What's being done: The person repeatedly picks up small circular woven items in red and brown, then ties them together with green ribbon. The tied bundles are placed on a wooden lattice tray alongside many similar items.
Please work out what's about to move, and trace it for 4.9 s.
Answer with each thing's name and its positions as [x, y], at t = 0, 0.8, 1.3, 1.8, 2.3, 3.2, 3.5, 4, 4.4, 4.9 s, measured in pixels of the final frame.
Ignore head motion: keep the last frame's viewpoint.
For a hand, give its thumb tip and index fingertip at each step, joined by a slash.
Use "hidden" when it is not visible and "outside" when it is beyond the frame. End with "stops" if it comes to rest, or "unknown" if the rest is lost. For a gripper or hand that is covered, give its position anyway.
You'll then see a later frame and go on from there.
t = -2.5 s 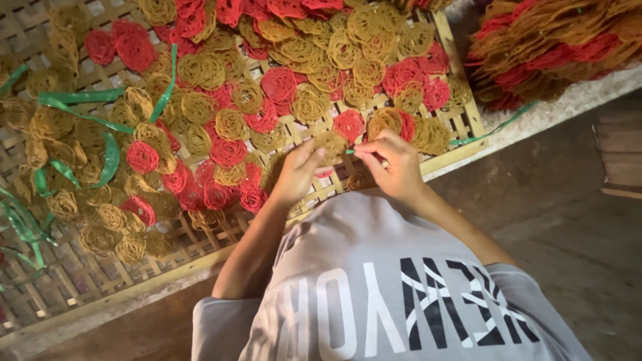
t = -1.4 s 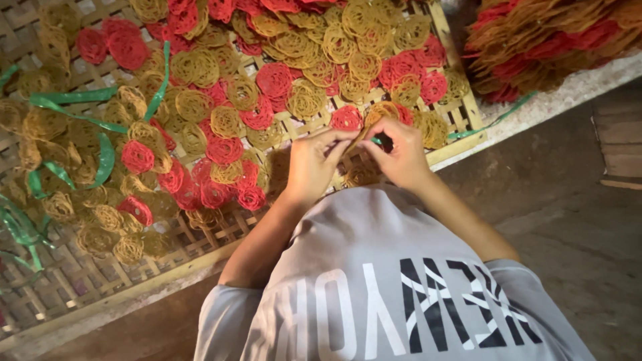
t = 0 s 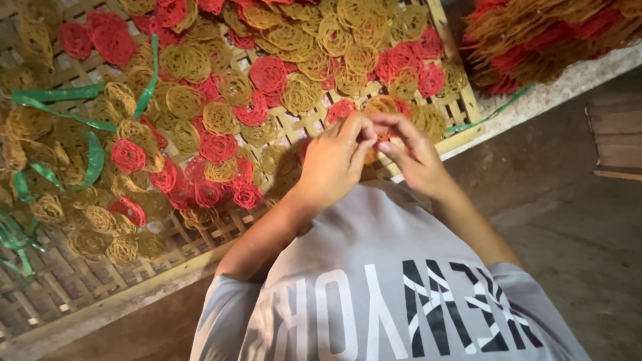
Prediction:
brown woven disc: hidden [350, 170] [357, 171] [344, 134] [350, 132] [347, 137] [348, 146] stops
left hand: [369, 141]/[365, 133] [350, 182]/[349, 159] [349, 173]/[350, 161] [338, 144]/[336, 141] [347, 146]/[339, 135] [345, 144]/[342, 131] [342, 142]/[345, 129] [345, 143]/[346, 129] [347, 144]/[349, 133] [349, 144]/[351, 134]
right hand: [383, 145]/[376, 129] [392, 125]/[391, 118] [385, 133]/[383, 129] [364, 143]/[365, 138] [359, 144]/[361, 140] [363, 146]/[361, 139] [361, 149]/[359, 142] [363, 150]/[361, 142] [361, 155]/[363, 150] [365, 154]/[361, 149]

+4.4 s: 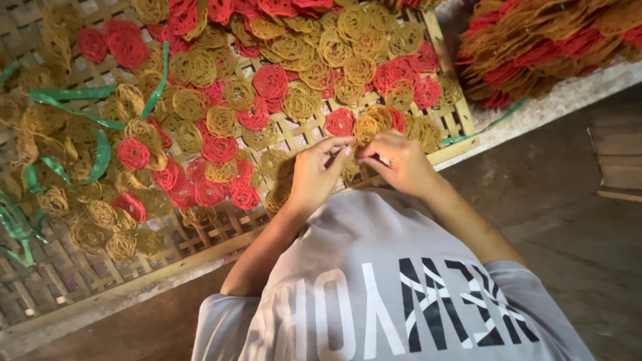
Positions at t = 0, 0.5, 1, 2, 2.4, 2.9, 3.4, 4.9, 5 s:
green ribbon strung with woven discs: [396, 123] [398, 125] [397, 124] [396, 132] [394, 129] [399, 129] [400, 128] [389, 135] [395, 134]
brown woven disc: [352, 156] [354, 155] [355, 159] [373, 135] hidden hidden hidden hidden hidden
brown woven disc: [238, 92] [238, 92] [238, 92] [238, 92] [278, 110] [326, 131] [345, 136] hidden hidden
brown woven disc: hidden hidden hidden hidden hidden hidden hidden [270, 114] [306, 119]
red woven disc: [269, 82] [269, 82] [269, 82] [269, 82] [269, 82] [279, 96] [280, 104] stops
left hand: [349, 151]/[351, 140] [351, 151]/[353, 141] [349, 153]/[352, 143] [360, 138]/[358, 135] [259, 112]/[246, 73] [308, 123]/[311, 113] [331, 137]/[336, 123] [253, 108]/[260, 91] [287, 116]/[295, 100]
right hand: [362, 162]/[364, 157] [366, 161]/[362, 156] [372, 156]/[355, 136] [380, 147]/[376, 133] [379, 138]/[374, 137] [349, 136]/[350, 130] [350, 144]/[352, 138] [367, 141]/[366, 137] [363, 143]/[363, 139]

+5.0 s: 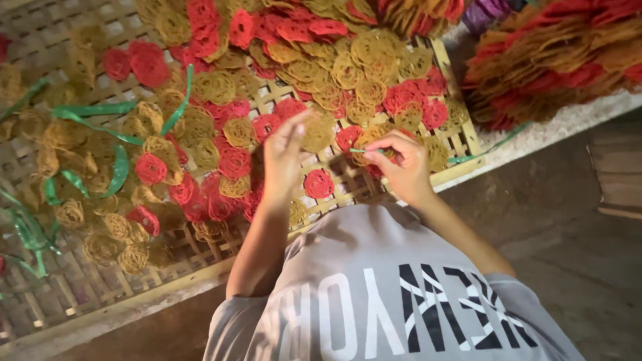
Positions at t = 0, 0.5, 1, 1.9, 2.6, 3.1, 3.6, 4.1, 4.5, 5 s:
brown woven disc: hidden hidden [319, 121] [352, 150] [356, 156] [373, 155] hidden hidden hidden hidden
red woven disc: [266, 128] [266, 128] [266, 128] [266, 128] [266, 128] [266, 128] [272, 124] [339, 146] [348, 154] [363, 150]
left hand: [299, 127]/[307, 112] [220, 94]/[206, 69] [295, 128]/[302, 124] [343, 154]/[351, 141] [347, 153]/[352, 144] [358, 149]/[357, 143] [279, 131]/[265, 110] [324, 141]/[337, 134] [338, 162]/[349, 140] [353, 150]/[357, 139]
right hand: [370, 154]/[370, 150] [376, 151]/[375, 147] [363, 149]/[363, 143] [362, 152]/[365, 148] [364, 153]/[362, 137] [375, 159]/[375, 139] [375, 149]/[373, 143] [356, 155]/[355, 148] [356, 157]/[356, 143] [380, 151]/[376, 138]

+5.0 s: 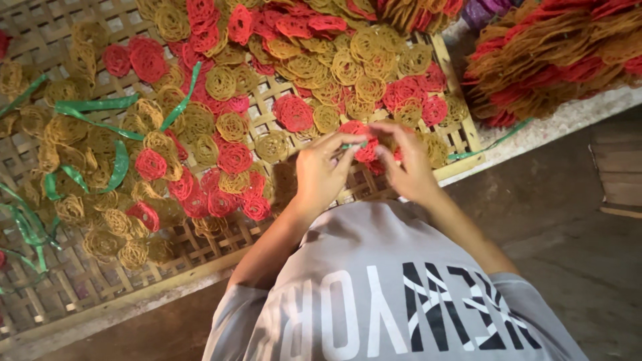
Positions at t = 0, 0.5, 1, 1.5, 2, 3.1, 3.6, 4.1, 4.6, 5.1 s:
red woven disc: [293, 113] [299, 118] [348, 139] [354, 147] [365, 149] hidden hidden hidden hidden hidden
red woven disc: [323, 183] [323, 183] [323, 183] hidden hidden [337, 151] [339, 153] [342, 151] [352, 146] [370, 146]
left hand: [356, 149]/[360, 138] [304, 128]/[293, 105] [335, 143]/[339, 136] [345, 153]/[352, 141] [352, 146]/[355, 135] [327, 157]/[341, 133] [329, 157]/[344, 134] [335, 158]/[347, 132] [338, 158]/[349, 140] [353, 144]/[359, 138]
right hand: [382, 149]/[379, 137] [381, 151]/[379, 149] [359, 148]/[362, 144] [363, 149]/[361, 133] [375, 152]/[373, 139] [361, 155]/[361, 152] [361, 153]/[361, 150] [359, 153]/[361, 150] [360, 148]/[363, 139] [393, 149]/[388, 137]

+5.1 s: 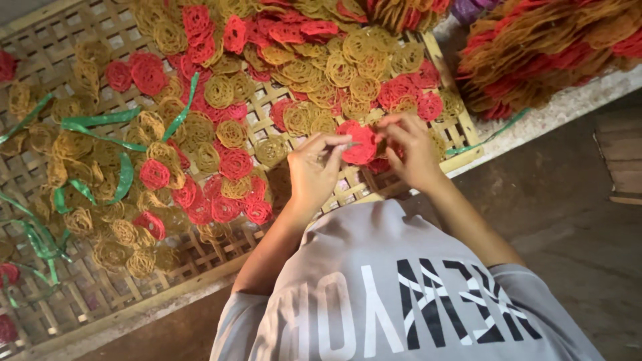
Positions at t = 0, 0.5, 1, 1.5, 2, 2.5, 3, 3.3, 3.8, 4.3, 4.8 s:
green ribbon strung with woven discs: [403, 146] [407, 132] [402, 135] [432, 133] [417, 139] [422, 145] [426, 142] [432, 133] [436, 129] [429, 138] [420, 150]
red woven disc: [358, 144] [359, 123] [362, 136] [415, 136] [386, 147] [391, 153] [395, 152] [397, 142] [401, 138] hidden hidden
heap of brown and red woven discs: [369, 77] [369, 77] [369, 77] [369, 77] [369, 77] [369, 77] [369, 77] [369, 77] [373, 57] [294, 93] [278, 108]
left hand: [343, 144]/[349, 137] [356, 154]/[364, 131] [367, 142]/[378, 139] [425, 115]/[434, 119] [346, 143]/[360, 147] [345, 158]/[347, 156] [323, 152]/[328, 159] [375, 91]/[380, 81] [414, 97]/[424, 65] [323, 122]/[322, 106] [295, 159]/[284, 134]
right hand: [384, 146]/[378, 134] [366, 149]/[361, 145] [500, 119]/[507, 132] [516, 112]/[508, 119] [488, 100]/[485, 107] [358, 167]/[354, 135] [349, 162]/[343, 154] [367, 155]/[365, 151] [382, 157]/[382, 154] [370, 156]/[368, 155] [358, 155]/[357, 155]

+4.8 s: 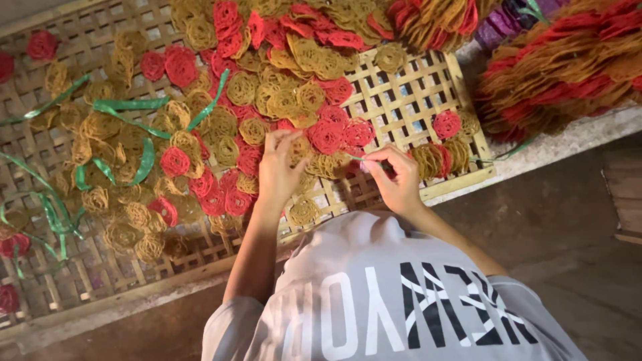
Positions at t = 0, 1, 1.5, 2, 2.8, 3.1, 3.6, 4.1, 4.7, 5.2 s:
brown woven disc: [298, 151] [344, 158] [353, 161] [380, 171] [376, 180] [374, 180] [373, 183] [389, 171] [385, 180] hidden
brown woven disc: hidden hidden hidden hidden hidden hidden hidden hidden [332, 159] [318, 144]
left hand: [307, 161]/[299, 136] [336, 164]/[335, 152] [341, 163]/[346, 156] [353, 155]/[356, 146] [372, 180]/[374, 173] [367, 178]/[369, 170] [371, 183]/[372, 174] [368, 165]/[369, 161] [325, 175]/[339, 160] [317, 144]/[317, 134]
right hand: [369, 162]/[368, 161] [357, 165]/[362, 164] [356, 163]/[364, 162] [397, 169]/[390, 161] [385, 173]/[387, 167] [387, 173]/[387, 168] [385, 181]/[386, 171] [422, 174]/[410, 163] [382, 164]/[385, 163] [370, 169]/[374, 167]

